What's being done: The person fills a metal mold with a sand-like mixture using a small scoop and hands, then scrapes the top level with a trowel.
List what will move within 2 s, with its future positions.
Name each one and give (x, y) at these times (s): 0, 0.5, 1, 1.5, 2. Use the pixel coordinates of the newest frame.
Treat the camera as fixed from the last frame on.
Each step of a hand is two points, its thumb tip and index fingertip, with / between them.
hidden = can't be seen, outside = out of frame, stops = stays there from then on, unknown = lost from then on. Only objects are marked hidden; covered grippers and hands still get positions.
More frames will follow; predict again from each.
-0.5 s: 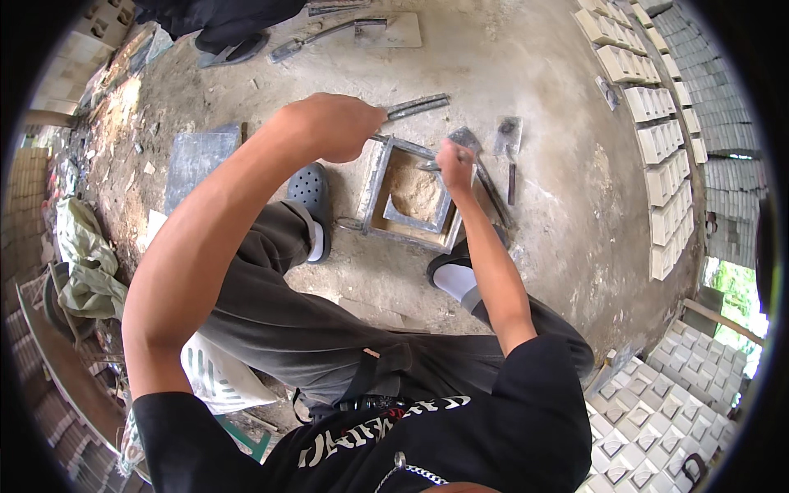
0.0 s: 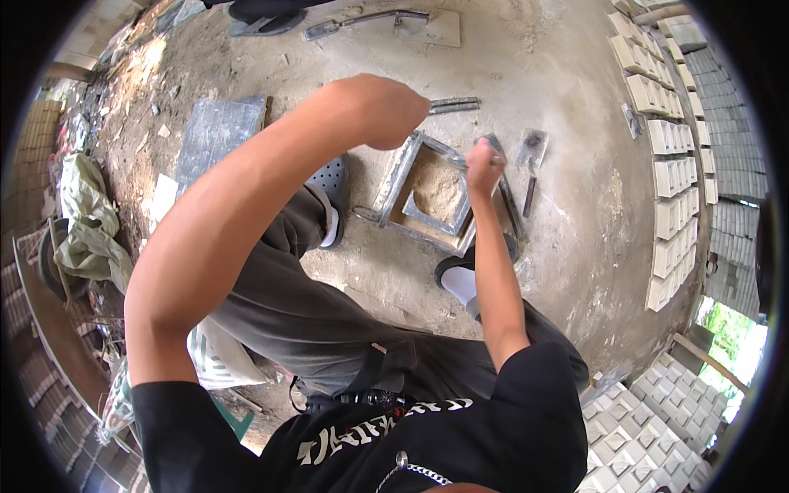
small metal hand tool: (493, 160) (446, 159) (439, 159) (451, 183) (441, 176)
left hand: (379, 122)/(405, 112) (392, 122)/(404, 115) (404, 119)/(403, 114) (414, 108)/(413, 99) (427, 127)/(429, 92)
right hand: (482, 143)/(479, 162) (468, 136)/(466, 158) (454, 133)/(451, 156) (483, 139)/(480, 163) (423, 158)/(423, 176)

